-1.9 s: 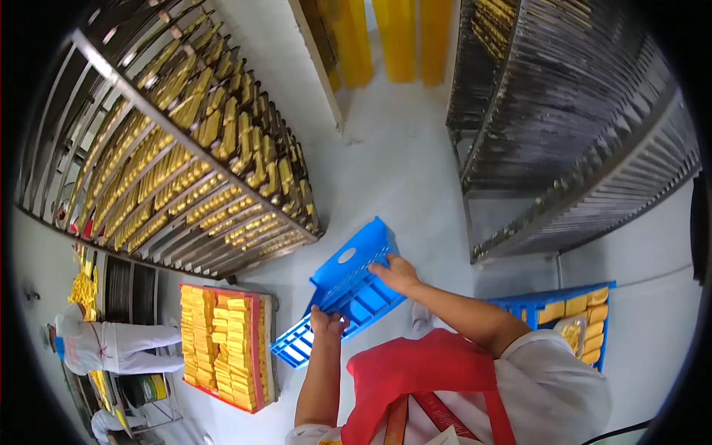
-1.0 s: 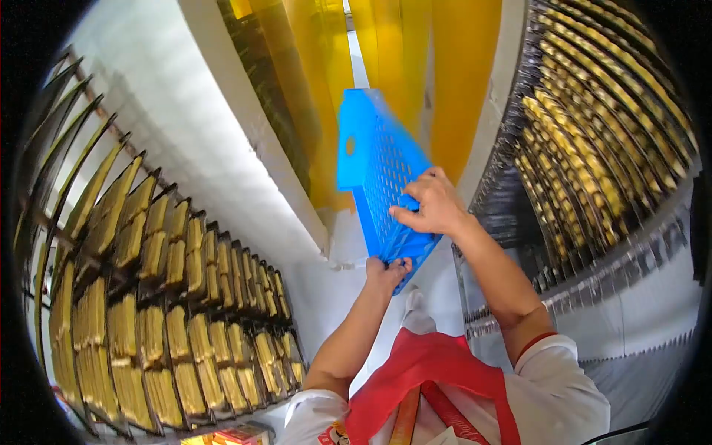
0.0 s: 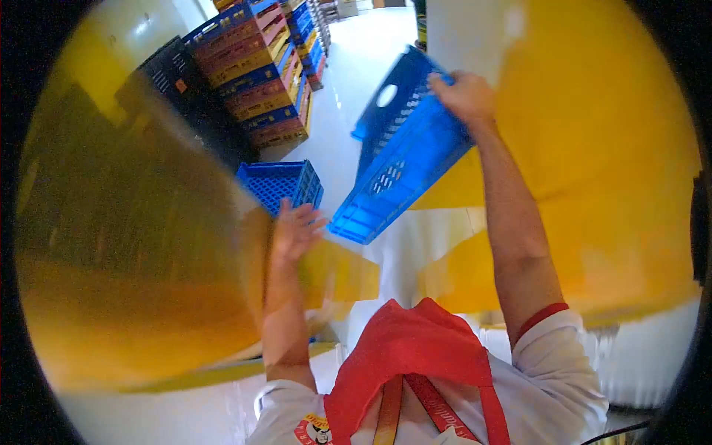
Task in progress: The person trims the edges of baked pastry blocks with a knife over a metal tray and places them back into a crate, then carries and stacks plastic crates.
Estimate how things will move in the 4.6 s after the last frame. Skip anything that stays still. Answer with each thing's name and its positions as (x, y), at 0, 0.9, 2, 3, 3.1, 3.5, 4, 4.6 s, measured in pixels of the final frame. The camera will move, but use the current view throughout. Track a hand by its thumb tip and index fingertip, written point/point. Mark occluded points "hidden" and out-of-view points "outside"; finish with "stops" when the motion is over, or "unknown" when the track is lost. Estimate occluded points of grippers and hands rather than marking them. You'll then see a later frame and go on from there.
empty blue plastic crate: (403, 150) (276, 97) (321, 171) (321, 181) (321, 173) (390, 213) stops
tall stack of blue crates: (271, 330) (271, 330) (271, 330) (271, 330) (271, 330) (271, 330) (197, 355) (209, 330)
yellow strip curtain: (356, 250) outside outside outside outside outside outside hidden
left hand: (287, 199)/(315, 206) (299, 192)/(306, 202) (373, 194)/(372, 198) (417, 186)/(407, 202) (439, 186)/(430, 207) (511, 233)/(527, 264) (605, 355)/(601, 408) outside
right hand: (431, 80)/(452, 83) (308, 51)/(313, 50) (338, 136)/(327, 137) (342, 144)/(335, 138) (350, 144)/(341, 141) (415, 202)/(407, 214) (337, 404)/(299, 420) (328, 436)/(291, 429)

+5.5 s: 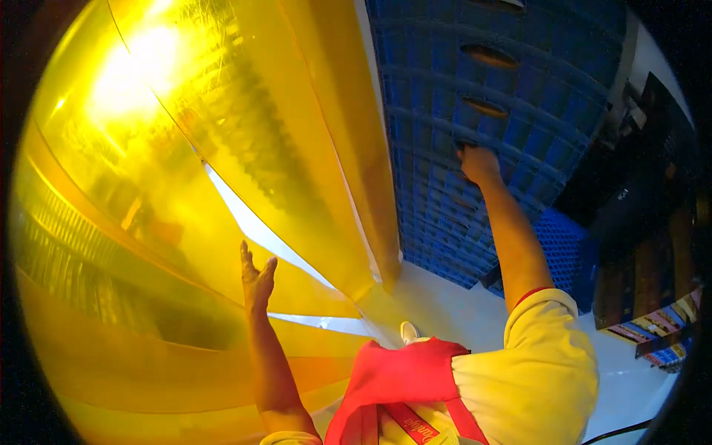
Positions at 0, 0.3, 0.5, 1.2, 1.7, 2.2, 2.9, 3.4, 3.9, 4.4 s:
tall stack of blue crates: (489, 128) (481, 158) (470, 163) (454, 95) (458, 88) (421, 98) (356, 134) (307, 186) (288, 233) (303, 203)
yellow strip curtain: (211, 200) (230, 233) (247, 232) (190, 169) (174, 149) stops
left hand: (275, 260)/(245, 244) (278, 255)/(270, 245) (302, 261)/(299, 260) (335, 311)/(325, 307) (338, 245)/(322, 234) (342, 141)/(329, 142) (369, 262)/(341, 259) (453, 346)/(400, 365) (457, 370)/(423, 393) (479, 350)/(438, 376)
right hand: (459, 153)/(468, 155) (448, 142)/(459, 148) (437, 144)/(449, 149) (447, 159)/(457, 163) (437, 163)/(450, 165) (426, 190)/(440, 193) (487, 236)/(485, 229) (502, 174)/(497, 145) (484, 184)/(475, 152) (488, 173)/(470, 143)

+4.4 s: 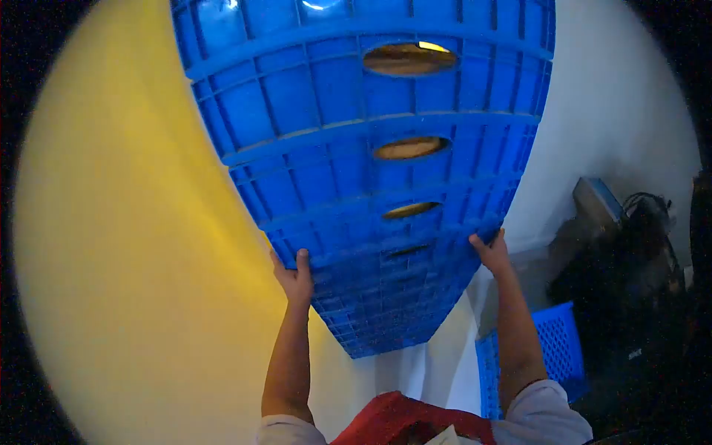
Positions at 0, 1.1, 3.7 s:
tall stack of blue crates: (378, 172) (397, 195) (379, 183)
left hand: (301, 248)/(283, 238) (310, 231)/(307, 233) (321, 141)/(314, 140)
right hand: (469, 238)/(492, 220) (464, 226)/(480, 208) (393, 158)/(407, 151)

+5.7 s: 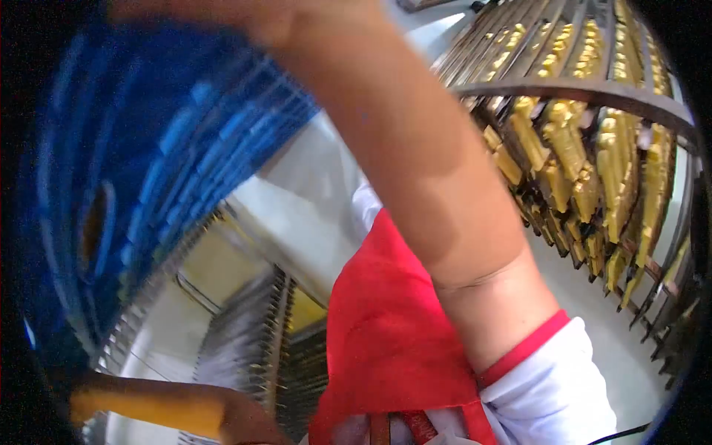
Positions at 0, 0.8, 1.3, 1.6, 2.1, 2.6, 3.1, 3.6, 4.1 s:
tall stack of blue crates: (150, 167) (82, 51) hidden hidden hidden hidden hidden hidden hidden

